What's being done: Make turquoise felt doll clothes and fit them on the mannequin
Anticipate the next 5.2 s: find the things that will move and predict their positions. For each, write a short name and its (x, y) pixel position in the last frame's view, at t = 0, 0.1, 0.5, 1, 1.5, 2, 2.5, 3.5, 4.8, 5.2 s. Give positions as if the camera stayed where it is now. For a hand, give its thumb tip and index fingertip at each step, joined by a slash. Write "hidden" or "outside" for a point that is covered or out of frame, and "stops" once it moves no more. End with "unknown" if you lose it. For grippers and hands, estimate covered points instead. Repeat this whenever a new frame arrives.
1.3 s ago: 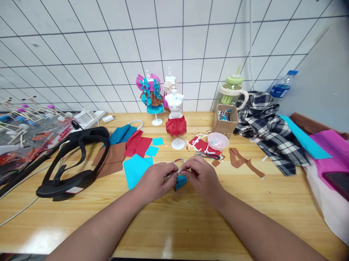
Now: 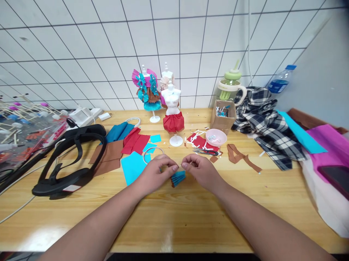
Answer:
right hand: (183, 165)/(183, 167) (182, 166)/(182, 168) (181, 168)/(181, 170) (184, 164)/(183, 164) (183, 169)/(182, 171) (184, 166)/(184, 167) (180, 168)/(178, 169) (180, 169)/(177, 169) (184, 167)/(184, 167) (193, 157)/(189, 148)

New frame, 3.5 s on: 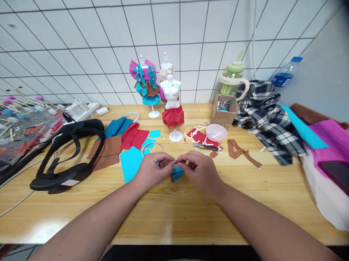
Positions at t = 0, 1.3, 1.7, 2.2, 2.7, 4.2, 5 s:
left hand: (174, 162)/(175, 165) (174, 163)/(176, 165) (174, 161)/(177, 161) (174, 161)/(177, 162) (174, 162)/(178, 163) (174, 162)/(179, 162) (182, 181)/(180, 164)
right hand: (180, 164)/(177, 163) (183, 162)/(184, 162) (193, 152)/(189, 143) (188, 154)/(184, 147) (183, 158)/(184, 153) (180, 161)/(178, 159) (190, 149)/(188, 138)

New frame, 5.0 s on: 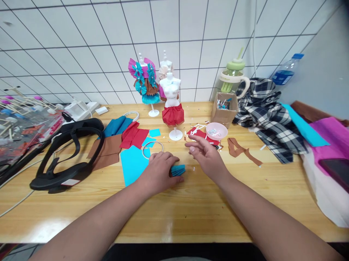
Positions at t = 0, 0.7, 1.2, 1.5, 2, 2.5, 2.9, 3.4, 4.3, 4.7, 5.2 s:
pleated turquoise felt piece: (177, 170) (180, 165) (179, 163) (176, 163) (177, 160) (177, 158) (177, 159) (178, 159) (178, 159) (181, 159) (176, 160)
left hand: (182, 179)/(180, 163) (177, 164)/(178, 165) (177, 162)/(178, 162) (181, 165)/(180, 161) (178, 161)/(177, 163) (179, 161)/(178, 163) (177, 160)/(176, 163) (179, 161)/(179, 163) (178, 161)/(177, 163) (180, 162)/(181, 162) (174, 159)/(176, 165)
right hand: (191, 147)/(189, 137) (189, 155)/(189, 136) (183, 164)/(188, 136) (184, 162)/(188, 136) (183, 161)/(181, 160) (182, 162)/(179, 161) (182, 160)/(181, 160) (183, 160)/(180, 161) (181, 162)/(182, 144) (184, 157)/(185, 145) (182, 161)/(176, 154)

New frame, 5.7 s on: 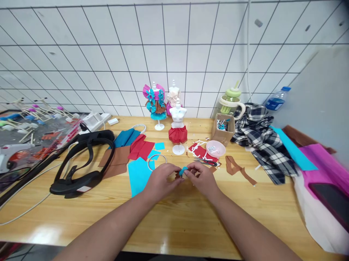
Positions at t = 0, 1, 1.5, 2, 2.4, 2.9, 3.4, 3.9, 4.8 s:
left hand: (182, 179)/(181, 174) (178, 168)/(181, 172) (180, 170)/(180, 171) (180, 170)/(180, 168) (181, 171)/(181, 171) (180, 174)/(181, 174) (179, 176)/(182, 173) (174, 167)/(175, 167) (179, 173)/(181, 173)
right hand: (186, 172)/(186, 172) (183, 173)/(182, 169) (184, 174)/(184, 170) (185, 173)/(186, 170) (187, 173)/(184, 161) (188, 172)/(185, 168) (186, 174)/(186, 173) (187, 173)/(183, 168) (184, 171)/(182, 170)

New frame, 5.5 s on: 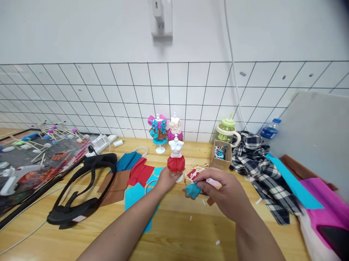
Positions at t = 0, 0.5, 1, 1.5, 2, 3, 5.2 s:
pleated turquoise felt piece: (193, 191) (205, 178) (202, 178) (201, 177) (185, 165) (190, 174) (191, 180)
white mannequin with red skirt: (176, 158) (200, 170) (196, 172) (196, 171) (186, 162) (188, 169) hidden
left hand: (180, 172)/(178, 169) (190, 187)/(194, 192) (185, 188)/(187, 194) (182, 187)/(185, 192) (186, 186)/(188, 195) (188, 191)/(190, 195) unknown
right hand: (196, 181)/(193, 183) (211, 172)/(215, 169) (207, 170)/(218, 169) (206, 169)/(214, 168) (206, 165)/(205, 162) (206, 173)/(203, 173) (202, 182)/(200, 181)

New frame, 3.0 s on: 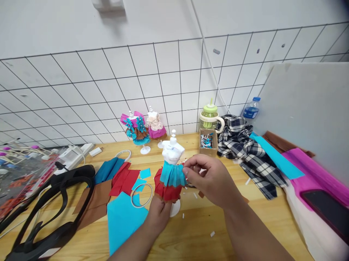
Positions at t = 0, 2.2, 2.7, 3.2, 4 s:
pleated turquoise felt piece: (172, 175) (168, 184) (167, 184) (167, 181) (170, 181)
white mannequin with red skirt: (171, 169) hidden (167, 178) (167, 176) (170, 177)
right hand: (185, 172)/(183, 172) (182, 183)/(179, 183) (181, 181)/(179, 180) (179, 172)/(176, 171) (179, 172)/(182, 171)

